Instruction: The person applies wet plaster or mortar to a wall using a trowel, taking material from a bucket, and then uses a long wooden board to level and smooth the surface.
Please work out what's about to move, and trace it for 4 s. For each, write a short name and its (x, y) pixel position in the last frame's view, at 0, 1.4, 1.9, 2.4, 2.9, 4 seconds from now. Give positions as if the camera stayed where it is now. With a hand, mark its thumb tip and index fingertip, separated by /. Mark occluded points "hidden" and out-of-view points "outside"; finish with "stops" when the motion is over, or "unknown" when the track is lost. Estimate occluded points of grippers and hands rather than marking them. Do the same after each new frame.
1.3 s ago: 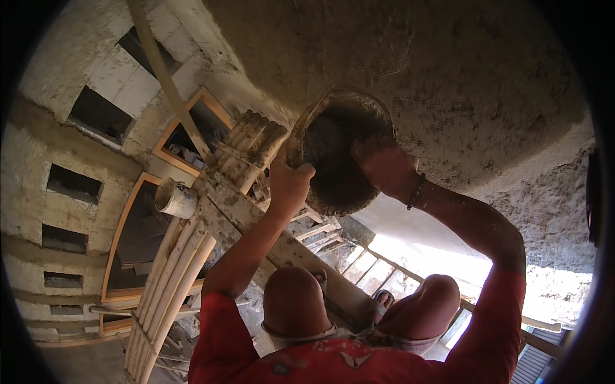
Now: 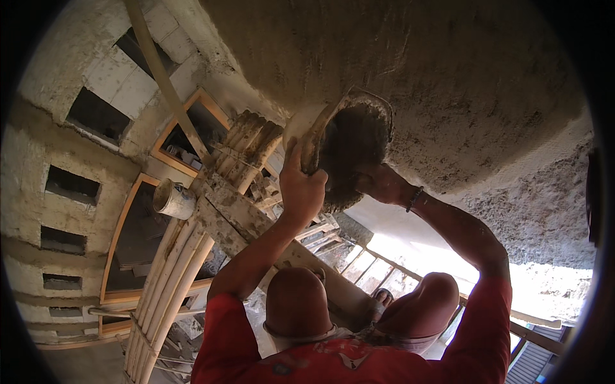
dark mortar-caked bucket: (340, 150) (315, 158) (326, 145) (332, 154) (330, 151) (293, 160)
wooden-handled trowel: (354, 177) (381, 181) (341, 162) (364, 167) (357, 148) (324, 151)
left hand: (315, 174)/(298, 140) (282, 184)/(268, 153) (286, 173)/(277, 139) (293, 175)/(285, 145) (302, 177)/(291, 146) (266, 187)/(253, 167)
right hand: (358, 188)/(355, 174) (407, 193)/(402, 178) (360, 178)/(350, 168) (382, 173)/(375, 164) (374, 157)/(375, 144) (357, 178)/(349, 147)

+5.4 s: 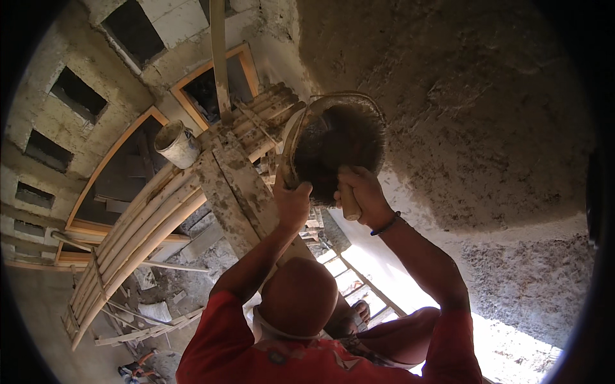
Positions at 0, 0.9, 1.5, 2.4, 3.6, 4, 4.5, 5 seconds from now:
dark mortar-caked bucket: (334, 150) (359, 146) (360, 142) (373, 151) (356, 149) (292, 167) (261, 186) (292, 177)
wooden-handled trowel: (344, 179) (375, 160) (390, 180) (406, 155) (367, 197) (365, 153) (405, 56) (337, 184)
left hand: (307, 182)/(296, 158) (319, 164)/(315, 132) (332, 170)/(316, 137) (336, 176)/(326, 144) (321, 164)/(313, 139) (263, 191)/(253, 172) (235, 217)/(226, 202) (272, 202)/(265, 189)
right hand: (342, 174)/(343, 170) (385, 180)/(378, 163) (394, 200)/(396, 187) (418, 174)/(410, 157) (376, 203)/(368, 202) (400, 189)/(401, 162) (416, 62)/(420, 66) (369, 192)/(362, 173)

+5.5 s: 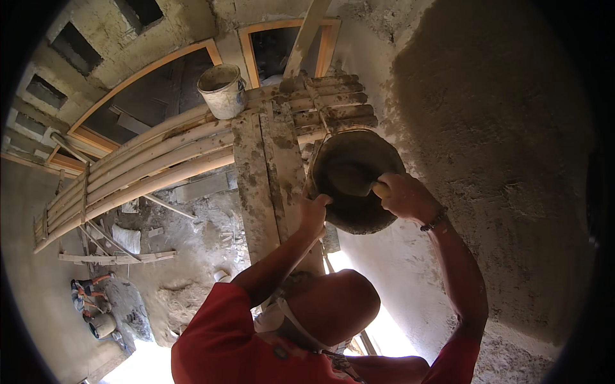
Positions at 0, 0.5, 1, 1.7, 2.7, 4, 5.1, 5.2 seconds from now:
dark mortar-caked bucket: (356, 180) (348, 99) (336, 84) (345, 81) stops
wooden-handled trowel: (363, 183) (390, 195) (400, 273) (362, 224) hidden hidden hidden hidden
long wooden board: (307, 31) (307, 31) (307, 31) (307, 31) (307, 31) (307, 31) (307, 31) outside
left hand: (329, 195)/(321, 181) (327, 110)/(319, 106) (325, 93)/(316, 95) (274, 158)/(262, 143) (276, 162)/(263, 146) (269, 160)/(259, 145) outside outside
right hand: (386, 195)/(386, 187) (415, 234)/(420, 206) (413, 301)/(420, 284) (376, 236)/(380, 230) (334, 90)/(332, 75) (401, 266)/(401, 250) (452, 377)/(449, 367) (452, 375)/(449, 364)

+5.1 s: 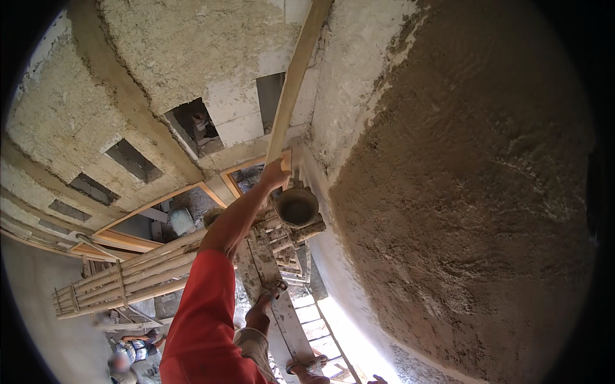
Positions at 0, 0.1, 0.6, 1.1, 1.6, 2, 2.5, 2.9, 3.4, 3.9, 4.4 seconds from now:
long wooden board: (294, 79) (296, 83) (281, 102) (281, 98) (247, 138) (251, 191) (334, 291) (358, 322) (364, 310) (365, 294) (365, 280)
left hand: (288, 173)/(281, 158) (294, 152)/(288, 136) (295, 70)/(284, 60) (288, 88)/(283, 80) (257, 127)/(238, 104) (265, 176)/(247, 148) (320, 256)/(308, 234) (336, 292)/(336, 289) (350, 278)/(350, 278) (352, 257)/(354, 258) (347, 233)/(347, 232)
right hand: (365, 377)/(365, 371) (361, 375)/(361, 370) outside outside/(325, 379) (308, 347)/(308, 340) (309, 310)/(287, 311) (349, 361)/(345, 352) (369, 383)/outside (378, 361)/(385, 362) (381, 340)/(390, 344) (379, 333)/(386, 333)

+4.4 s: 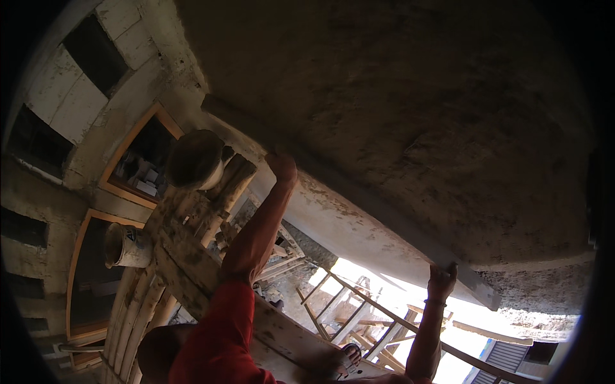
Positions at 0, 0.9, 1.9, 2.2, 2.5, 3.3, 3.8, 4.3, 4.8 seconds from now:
long wooden board: (356, 196) (381, 161) (537, 75) hidden hidden hidden hidden hidden outside
left hand: (275, 142)/(279, 145) (264, 80)/(264, 80) outside unknown
right hand: (434, 269)/(443, 263) (467, 258)/(482, 253) unknown

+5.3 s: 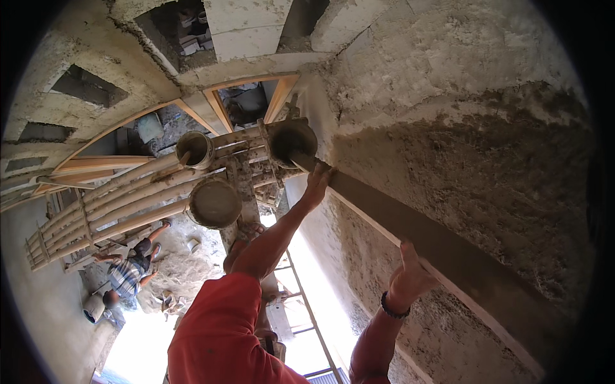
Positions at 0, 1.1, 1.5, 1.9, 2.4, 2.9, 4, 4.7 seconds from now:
long wooden board: (408, 230) (376, 290) (363, 267) (375, 253) (410, 283) (409, 274) (445, 288) (492, 330)
left hand: (328, 175)/(334, 166) (333, 193)/(337, 195) (353, 189)/(353, 183) (366, 152)/(362, 148) (415, 191)/(410, 183) (406, 134)/(402, 128) (454, 125)/(446, 121) (542, 250)/(537, 238)
right hand: (406, 242)/(424, 235) outside/(420, 380) (366, 330)/(371, 334) (375, 306)/(381, 308) (401, 349)/(407, 351) (402, 327)/(403, 328) (424, 349)/(430, 353) outside

